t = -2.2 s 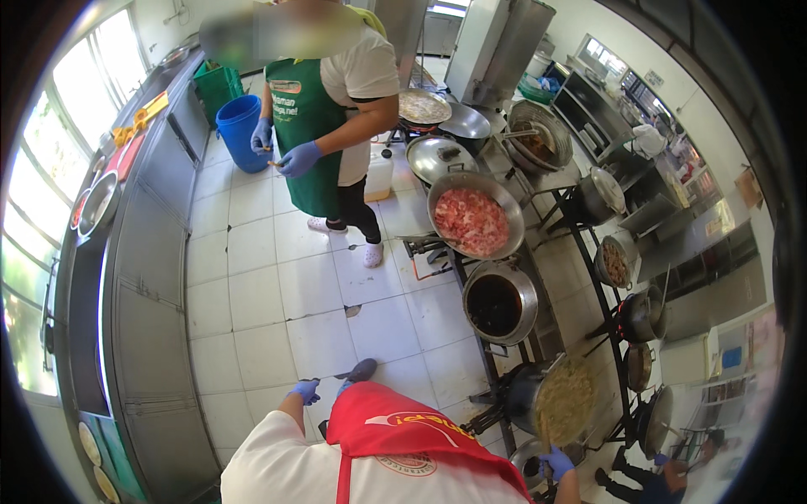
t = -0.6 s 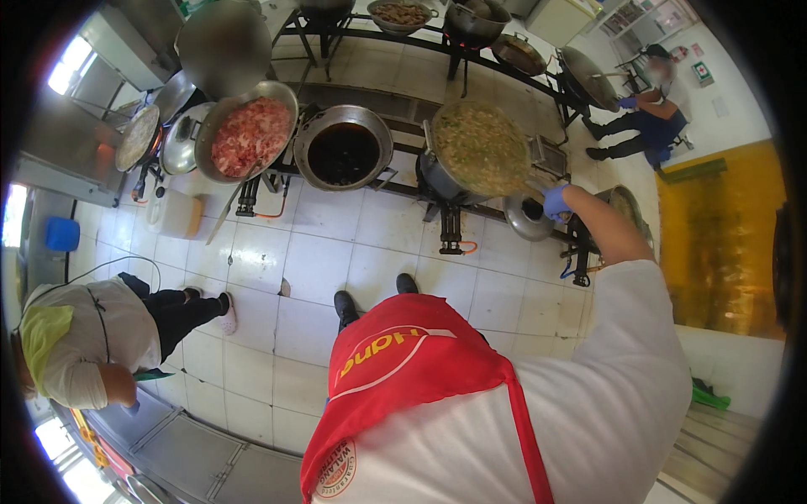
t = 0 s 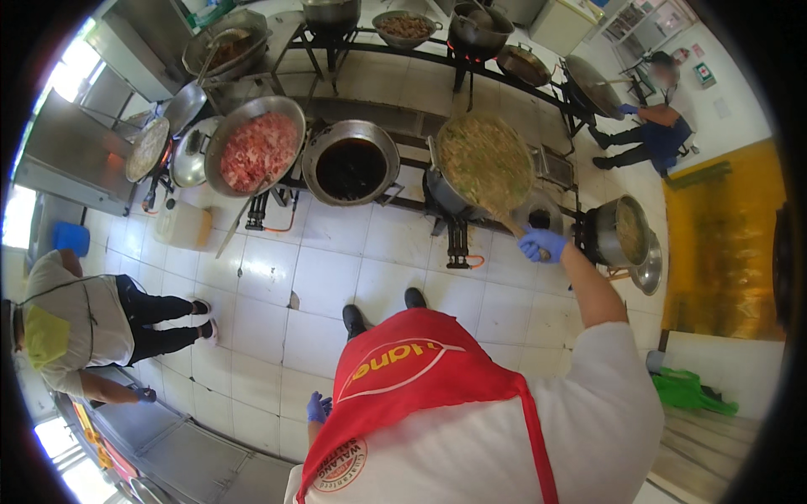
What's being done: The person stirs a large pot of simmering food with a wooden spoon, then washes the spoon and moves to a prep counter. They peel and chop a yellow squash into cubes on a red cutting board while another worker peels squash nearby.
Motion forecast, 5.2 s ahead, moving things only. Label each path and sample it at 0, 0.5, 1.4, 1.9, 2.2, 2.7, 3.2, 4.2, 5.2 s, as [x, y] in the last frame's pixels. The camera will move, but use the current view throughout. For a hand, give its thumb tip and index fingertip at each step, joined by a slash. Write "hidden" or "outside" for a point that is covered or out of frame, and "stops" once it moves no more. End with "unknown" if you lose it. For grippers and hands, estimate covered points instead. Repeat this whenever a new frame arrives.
long wooden-handled spoon: [509, 223] [491, 238] [521, 207] [555, 202] [562, 221] [541, 244] [544, 245] [517, 248] [529, 172]
left hand: [314, 390]/[321, 392] [301, 367]/[307, 370] [303, 371]/[309, 373] [302, 373]/[309, 375] [304, 378]/[312, 380] [296, 361]/[303, 364] [287, 345]/[293, 349] [294, 343]/[302, 350] [336, 406]/[343, 407]
right hand: [519, 244]/[513, 235] [505, 298]/[502, 273] [538, 300]/[548, 268] [583, 265]/[582, 232] [584, 284]/[586, 252] [544, 324]/[555, 297] [531, 336]/[548, 311] [521, 311]/[525, 288] [562, 175]/[563, 174]

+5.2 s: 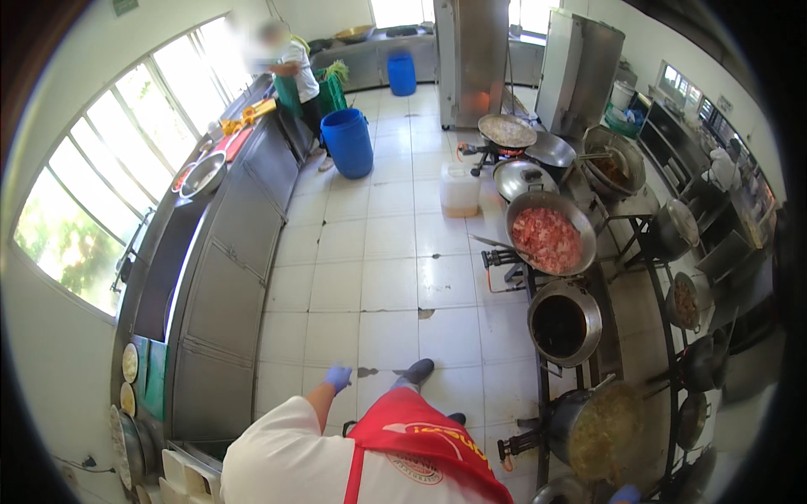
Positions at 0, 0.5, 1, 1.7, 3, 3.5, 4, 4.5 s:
long wooden-handled spoon: [614, 469] [592, 486] hidden hidden hidden hidden hidden [633, 478]
left hand: [352, 368]/[350, 374] [326, 399]/[326, 411] [321, 413]/[325, 422] [341, 418]/[341, 423] [554, 458]/[554, 449] [585, 467]/[603, 449] [609, 470]/[611, 464] [619, 495]/[619, 493]
right hand: [619, 495]/[620, 496] outside [575, 496]/[579, 492] [617, 477]/[624, 468] [582, 497]/[589, 499] [593, 459]/[595, 466] [615, 456]/[616, 460] [637, 482]/[635, 492]

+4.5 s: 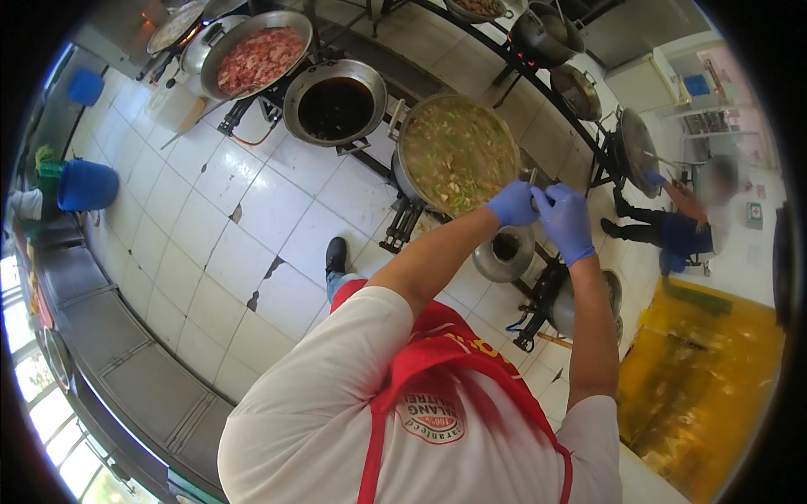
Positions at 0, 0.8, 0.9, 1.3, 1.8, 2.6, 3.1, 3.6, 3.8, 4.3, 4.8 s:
long wooden-handled spoon: [532, 184] [472, 215] [469, 213] [464, 195] [480, 206] [500, 222] [484, 249] [504, 248] [513, 248] [508, 223] [506, 225]
left hand: [539, 210]/[537, 207] [501, 258]/[500, 251] [498, 256]/[497, 249] [480, 200]/[473, 195] [517, 192]/[512, 182] [543, 252]/[534, 242] [511, 316]/[505, 296] [524, 318]/[523, 306] [523, 309]/[523, 301] [505, 305]/[507, 303] [362, 268]/[346, 245]
right hand: [536, 190]/[547, 201] [500, 253]/[507, 258] [497, 252]/[503, 255] [464, 219]/[465, 202] [498, 183]/[502, 183] [561, 236]/[563, 246] [539, 322]/[533, 322] [553, 342]/[547, 339] [549, 351]/[547, 346] [505, 329]/[507, 324] [500, 315]/[502, 312]

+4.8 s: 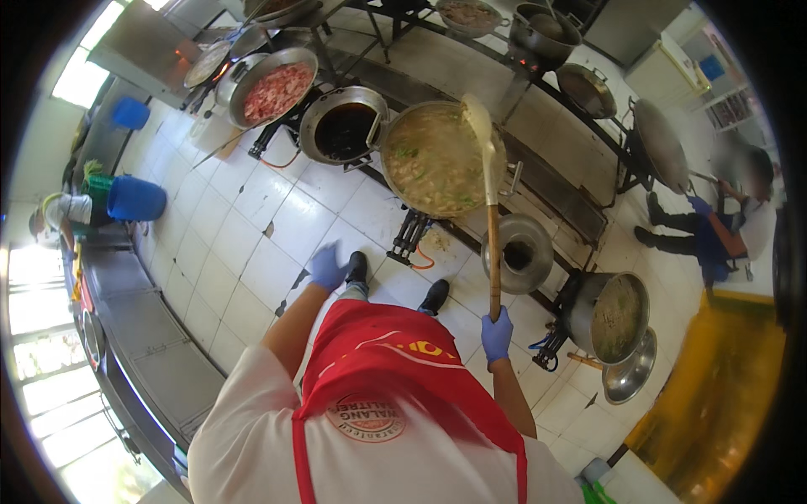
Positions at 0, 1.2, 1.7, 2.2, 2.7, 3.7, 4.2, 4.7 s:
long wooden-handled spoon: [492, 220] [307, 209] [121, 256] [116, 357] [129, 387] [141, 406] [122, 403] hidden
large steel mixing bowl: [92, 338] [92, 338] [92, 338] [92, 338] [92, 338] [98, 334] [89, 310] [83, 310]
white plate: hidden [94, 336] [94, 336] [94, 336] [94, 336] [101, 332] [92, 308] [86, 308]
left hand: [350, 266]/[337, 245] [240, 329]/[250, 329] [140, 291]/[148, 285] [122, 339]/[125, 342] [133, 373]/[134, 377] [141, 387]/[144, 393] [117, 388]/[118, 395] [104, 402]/[108, 405]
right hand: [489, 316]/[492, 313] [308, 241]/[314, 249] [151, 268]/[152, 263] [129, 297]/[134, 294] [160, 239]/[163, 241] [94, 305]/[97, 305] [88, 283]/[91, 282] [78, 284]/[77, 274]

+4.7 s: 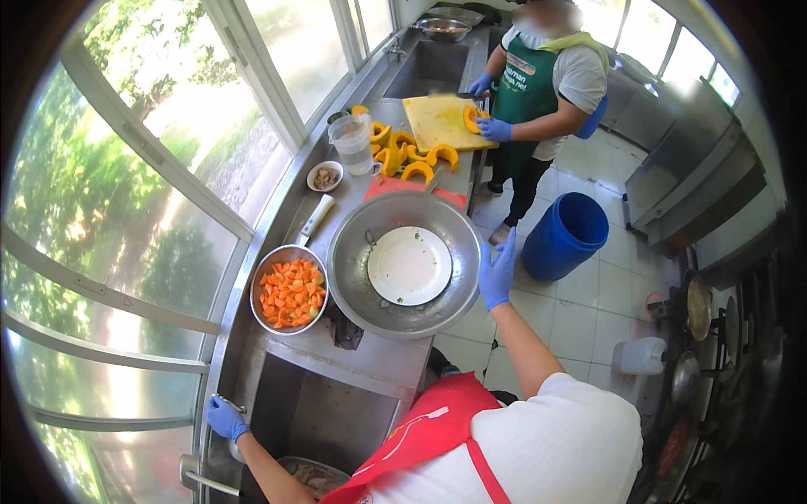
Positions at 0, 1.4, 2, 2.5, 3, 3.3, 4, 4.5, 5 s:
left hand: [214, 395]/[215, 398] [262, 408]/[270, 405] [265, 408]/[267, 399] [261, 412]/[268, 406] [258, 412]/[264, 403] [238, 422]/[241, 419] [225, 405]/[216, 400] [335, 434]/[337, 434] [315, 429]/[314, 424]
right hand: [479, 246]/[501, 232] [270, 407]/[275, 406] [259, 403]/[257, 408] [265, 414]/[272, 418] [264, 417]/[264, 419] [260, 430]/[267, 436] [269, 413]/[275, 411] [347, 414]/[347, 409] [338, 403]/[337, 393]

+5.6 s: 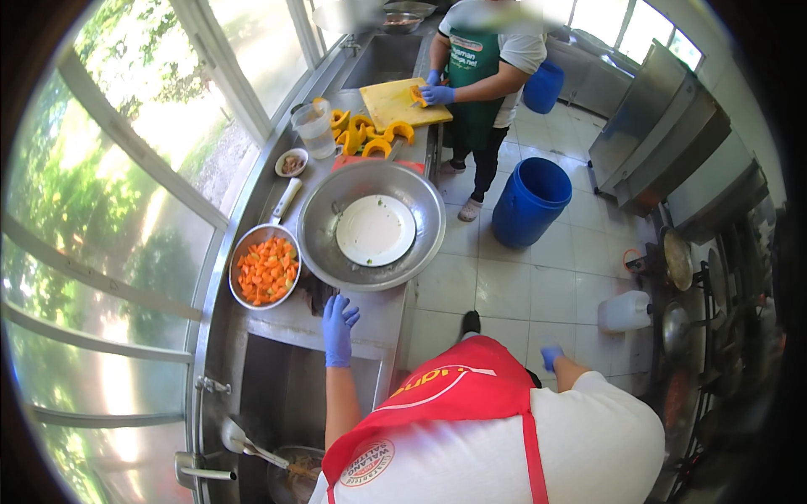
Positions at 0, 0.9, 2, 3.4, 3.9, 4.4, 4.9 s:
large steel mixing bowl: [372, 226] [436, 182] [570, 132] [585, 46] [584, 36] hidden hidden
white plate: [376, 231] [441, 187] [570, 140] [584, 53] hidden hidden hidden
left hand: [337, 300]/[337, 295] [415, 225]/[417, 225] [564, 143]/[563, 145] [535, 120]/[532, 127] [578, 122]/[578, 134] [588, 118]/[590, 129] [595, 146]/[596, 152]
right hand: [541, 363]/[542, 354] [582, 299]/[580, 301] [647, 292]/[643, 297] [592, 57]/[589, 57] [572, 50]/[571, 52] [557, 81]/[557, 85] [540, 83]/[534, 86]

